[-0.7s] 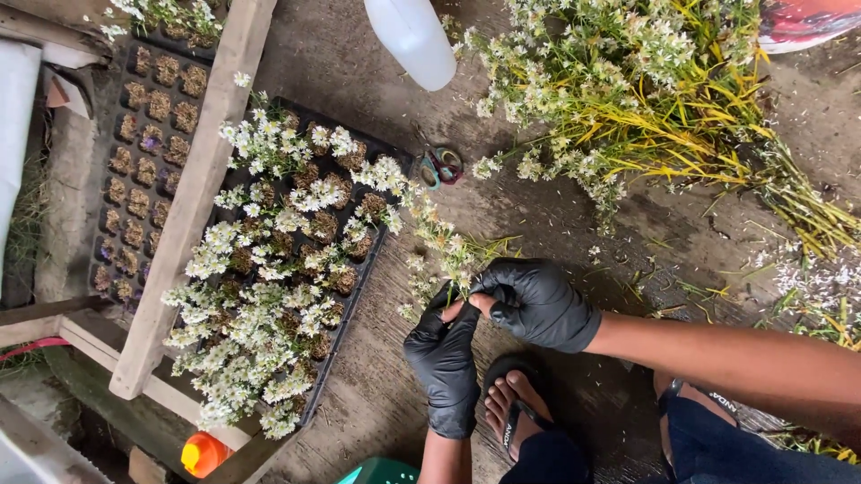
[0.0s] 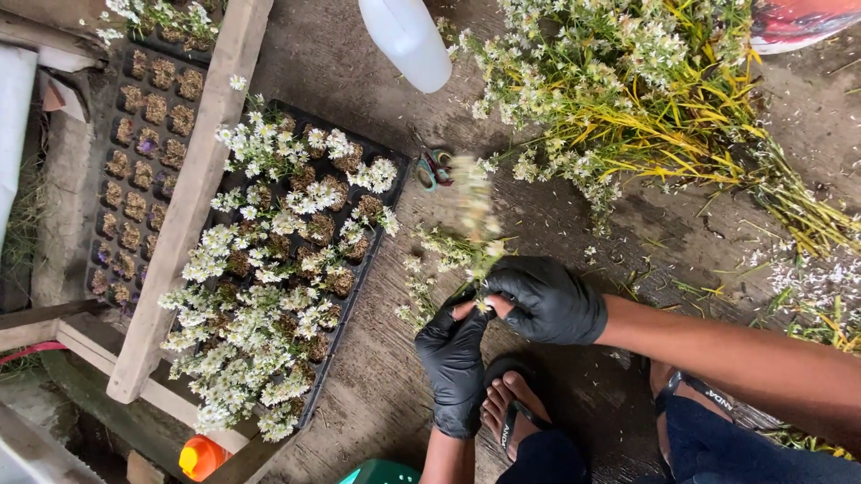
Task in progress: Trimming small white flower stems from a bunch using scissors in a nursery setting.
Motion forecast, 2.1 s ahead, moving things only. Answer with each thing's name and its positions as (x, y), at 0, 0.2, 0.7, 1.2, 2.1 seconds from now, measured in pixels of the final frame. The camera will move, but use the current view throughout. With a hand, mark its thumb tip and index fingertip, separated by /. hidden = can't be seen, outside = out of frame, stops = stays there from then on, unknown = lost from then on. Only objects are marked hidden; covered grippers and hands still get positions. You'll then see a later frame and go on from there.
white flower sprig: (475, 222) (487, 228) (424, 235) (386, 242) (392, 233)
small scissors with teal and red handles: (430, 163) (430, 163) (430, 163) (420, 163) (511, 236)
left hand: (486, 303)/(485, 297) (494, 303)/(502, 313) (446, 309)/(455, 309) (418, 313)/(433, 316) (421, 303)/(437, 308)
right hand: (494, 293)/(495, 292) (508, 302)/(502, 295) (579, 293)/(582, 286) (431, 176)/(437, 169) (518, 237)/(521, 253)

